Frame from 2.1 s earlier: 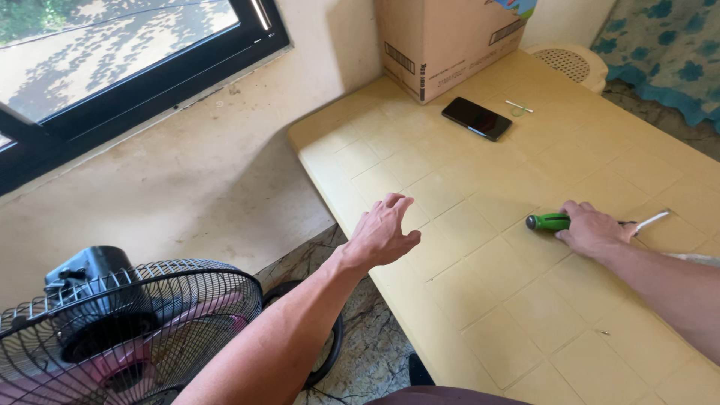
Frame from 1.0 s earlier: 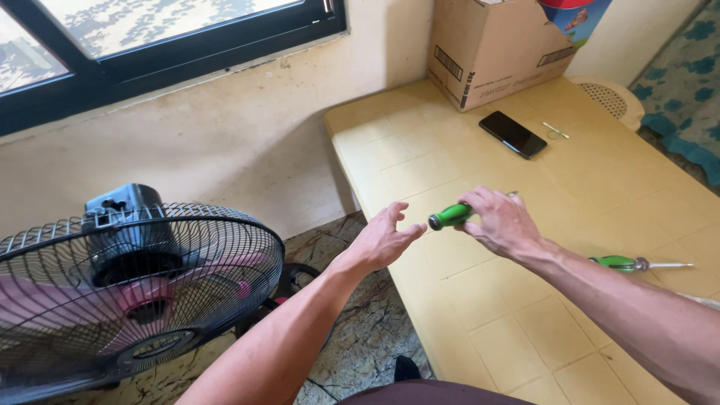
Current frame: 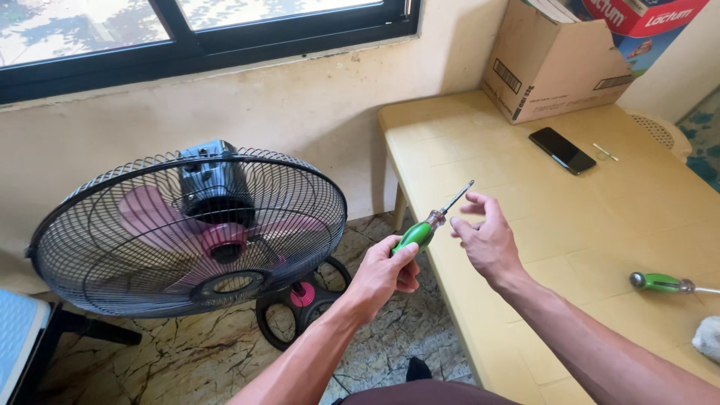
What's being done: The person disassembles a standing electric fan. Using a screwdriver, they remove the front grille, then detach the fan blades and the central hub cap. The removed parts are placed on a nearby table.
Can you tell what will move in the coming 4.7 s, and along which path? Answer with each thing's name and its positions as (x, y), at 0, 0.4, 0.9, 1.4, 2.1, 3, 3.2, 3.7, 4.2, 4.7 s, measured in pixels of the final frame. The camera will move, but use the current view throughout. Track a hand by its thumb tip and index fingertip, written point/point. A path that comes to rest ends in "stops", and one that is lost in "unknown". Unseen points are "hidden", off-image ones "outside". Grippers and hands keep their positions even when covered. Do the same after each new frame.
green-handled screwdriver: (431, 223) (395, 248) (343, 259) (347, 263) (490, 301) (526, 305) (538, 317) (520, 310) (530, 319) (526, 312)
small red-handled screwdriver: hidden hidden hidden hidden hidden outside outside (574, 328) (545, 312) (539, 308)
left hand: (414, 245)/(417, 253) (377, 281)/(382, 275) (327, 300)/(331, 283) (329, 301)/(335, 291) (483, 328)/(471, 318) (521, 330)/(507, 320) (532, 340)/(517, 328) (520, 337)/(503, 327) (532, 352)/(511, 323) (523, 345)/(502, 326)
right hand: (455, 220)/(470, 198) (412, 227)/(402, 232) (330, 264)/(334, 248) (337, 264)/(338, 266) (570, 349)/(569, 343) outside outside (579, 334)/(568, 329) (548, 313)/(538, 305) (543, 313)/(540, 306)

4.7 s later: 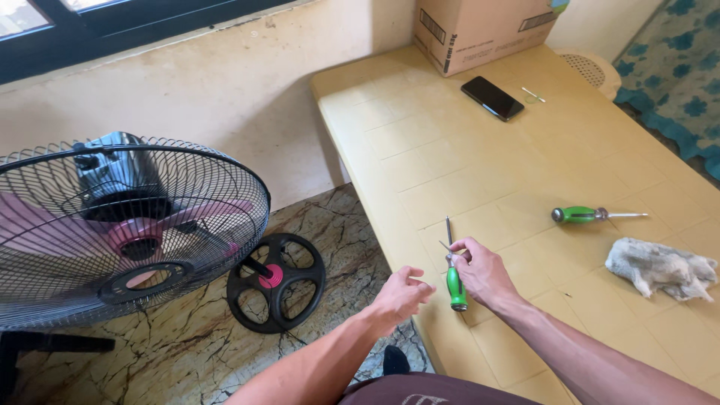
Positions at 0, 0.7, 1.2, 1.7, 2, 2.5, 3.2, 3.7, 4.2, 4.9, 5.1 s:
small red-handled screwdriver: (452, 252) (279, 252) (86, 238) (10, 218) (34, 205) (55, 132) (1, 105) outside (8, 98) (3, 105) outside
black wire front fan grille: (129, 250) (129, 250) (129, 250) (129, 250) (129, 250) (129, 250) (141, 236) (138, 234) (133, 241) (123, 239) (123, 240)
left hand: (434, 288)/(421, 274) (273, 240)/(278, 246) (94, 251)/(110, 257) (33, 257)/(56, 256) (29, 224)/(46, 227) (15, 170)/(15, 172) outside (23, 150)/outside (3, 137)/outside outside outside
right hand: (454, 256)/(454, 250) (296, 253)/(295, 250) (134, 235)/(140, 223) (64, 211)/(68, 206) (105, 207)/(105, 202) (96, 145)/(115, 151) (44, 150)/(63, 134) (55, 151)/(66, 136) (67, 141)/(84, 136) (49, 142)/(51, 133) (35, 147)/(45, 137)

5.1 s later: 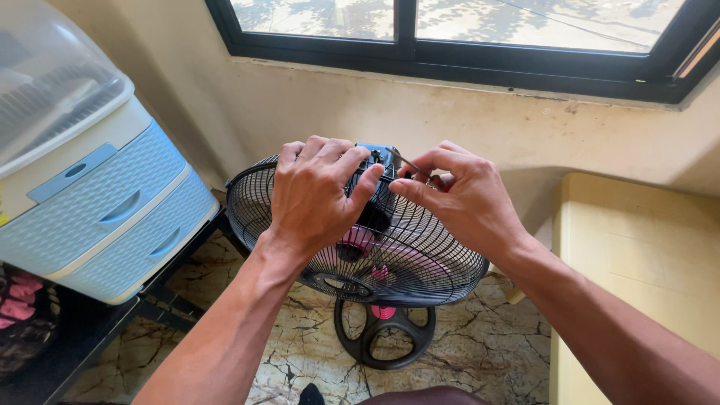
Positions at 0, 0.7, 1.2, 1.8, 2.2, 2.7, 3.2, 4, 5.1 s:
small red-handled screwdriver: (423, 173) (452, 184) (498, 223) (566, 326) outside outside outside stops
black wire front fan grille: (354, 247) (356, 247) (354, 245) (347, 243) (347, 243) (347, 243) (347, 243) (347, 243) (367, 238)
left hand: (377, 169)/(363, 155) (370, 167)/(356, 153) (385, 173)/(392, 153) (507, 292)/(530, 259) (539, 379)/(572, 342) (524, 366)/(551, 324) (514, 349)/(535, 309) (428, 269)/(433, 257) (228, 185)/(234, 183)
right hand: (396, 188)/(401, 177) (428, 196)/(434, 190) (499, 230)/(482, 229) (563, 325)/(558, 323) outside outside (605, 360)/(626, 358) (477, 207)/(480, 199) (249, 183)/(267, 145)

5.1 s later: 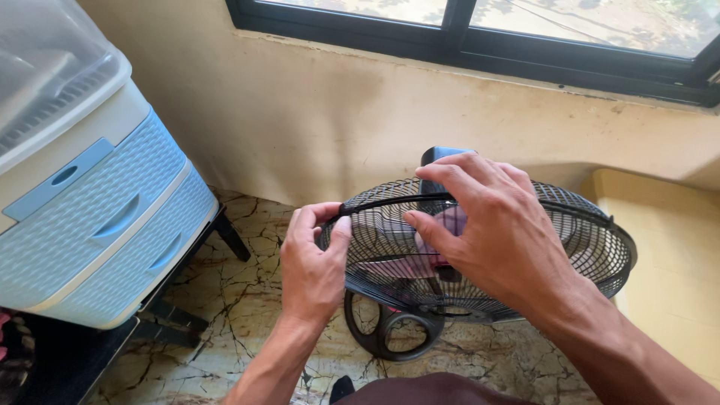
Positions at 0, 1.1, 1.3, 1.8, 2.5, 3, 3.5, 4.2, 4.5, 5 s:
black wire front fan grille: (478, 264) (486, 262) (483, 262) (482, 258) (487, 256) (486, 262) (484, 254) (475, 258) (465, 256) (446, 261)
black standing fan with pink blades: (448, 247) (462, 233) (465, 228) (464, 226) (469, 226) (474, 229) (455, 241) (456, 247) (446, 247) (439, 253)
left hand: (344, 218)/(341, 212) (382, 278)/(363, 195) (382, 277)/(366, 194) (384, 279)/(363, 203) (393, 281)/(369, 207) (394, 289)/(372, 209) (389, 290)/(365, 198) (312, 244)/(325, 228) (309, 258)/(330, 262) (294, 238)/(304, 233)
right hand: (409, 224)/(423, 173) (343, 208)/(349, 203) (343, 211)/(353, 211) (345, 221)/(358, 216) (351, 210)/(364, 203) (348, 207)/(369, 207) (428, 212)/(436, 217) (488, 327)/(473, 336) (483, 335)/(469, 341) (513, 323)/(494, 323)

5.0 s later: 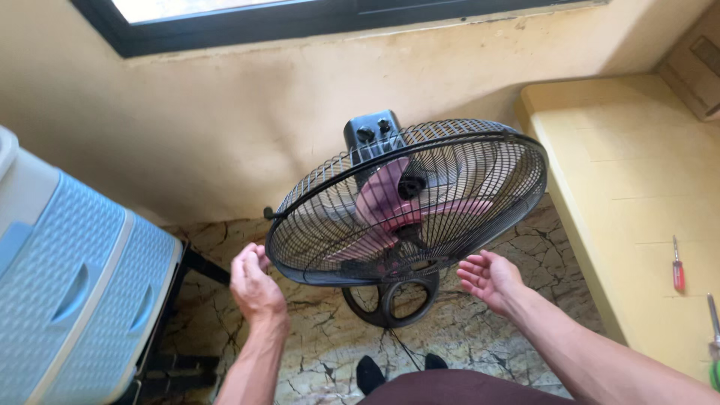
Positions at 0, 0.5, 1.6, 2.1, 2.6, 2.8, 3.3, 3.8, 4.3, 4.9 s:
black wire front fan grille: (411, 219) (417, 221) (419, 220) (416, 216) (412, 208) (419, 204) (426, 210) (430, 211) (432, 205) (430, 212)
left hand: (248, 251)/(259, 242) (420, 154)/(404, 104) (399, 271)/(375, 148) (325, 284)/(234, 220) (325, 274)/(256, 239) (325, 274)/(266, 237) (317, 272)/(266, 229) (316, 272)/(263, 228) (313, 271)/(264, 229) (303, 270)/(266, 228)
right hand: (486, 254)/(470, 260) (544, 203)/(530, 211) (443, 265)/(424, 259) (442, 270)/(424, 266) (430, 263)/(412, 254) (424, 260)/(412, 255) (425, 258)/(415, 254) (432, 257)/(426, 251) (432, 256)/(426, 249) (438, 251)/(428, 251)

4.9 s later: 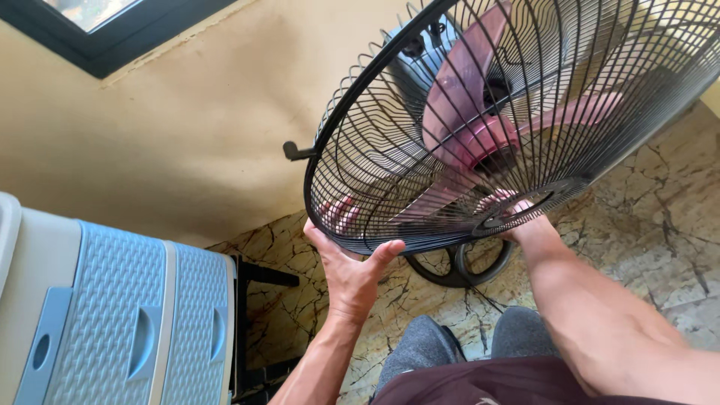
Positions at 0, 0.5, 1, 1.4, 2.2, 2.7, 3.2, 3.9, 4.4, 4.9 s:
black wire front fan grille: (512, 135) (512, 141) (517, 153) (520, 141) (531, 147) (537, 190) (535, 188) (510, 178) (510, 160) (505, 187)
left hand: (405, 241)/(332, 206) (404, 239)/(335, 201) (405, 248)/(335, 206) (413, 243)/(344, 202) (428, 249)/(335, 208) (439, 288)/(351, 245) (412, 293)/(374, 273) (371, 252)/(365, 237) (370, 222)/(352, 216) (305, 183)/(328, 229)
right hand: (515, 187)/(504, 190) (510, 196)/(498, 194) (503, 204)/(490, 197) (501, 216)/(488, 198) (602, 135)/(536, 146) (609, 138)/(553, 142) (621, 162)/(551, 175) outside/(649, 123) (716, 104)/(655, 117) (708, 140)/(661, 138)

